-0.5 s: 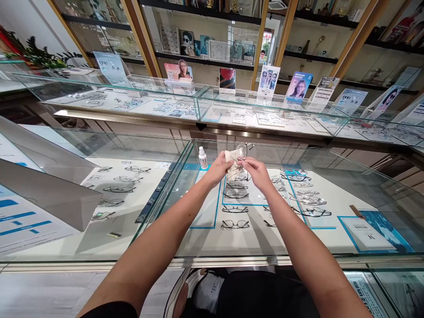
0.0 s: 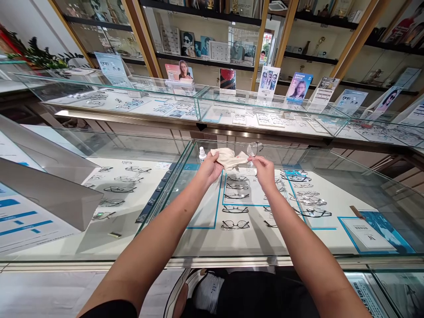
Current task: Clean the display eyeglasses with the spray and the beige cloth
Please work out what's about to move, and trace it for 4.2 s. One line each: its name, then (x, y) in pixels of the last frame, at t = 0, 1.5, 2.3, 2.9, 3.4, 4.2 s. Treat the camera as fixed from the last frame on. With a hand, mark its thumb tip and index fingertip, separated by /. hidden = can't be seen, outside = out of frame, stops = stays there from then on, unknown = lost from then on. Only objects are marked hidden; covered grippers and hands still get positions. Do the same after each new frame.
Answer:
beige cleaning cloth: (229, 158) (232, 166) (233, 166) (232, 168) (229, 166) (224, 173)
thin dark-framed eyeglasses: (254, 154) (239, 161) (239, 162) (237, 163) (236, 163) (233, 170)
left hand: (220, 153)/(217, 150) (242, 165)/(239, 166) (241, 164)/(241, 163) (236, 156)/(237, 163) (241, 159)/(239, 163) (230, 158)/(230, 166)
right hand: (253, 159)/(248, 161) (238, 168)/(234, 172) (239, 168)/(236, 171) (239, 169)/(235, 173) (238, 170)/(235, 176) (232, 175)/(229, 180)

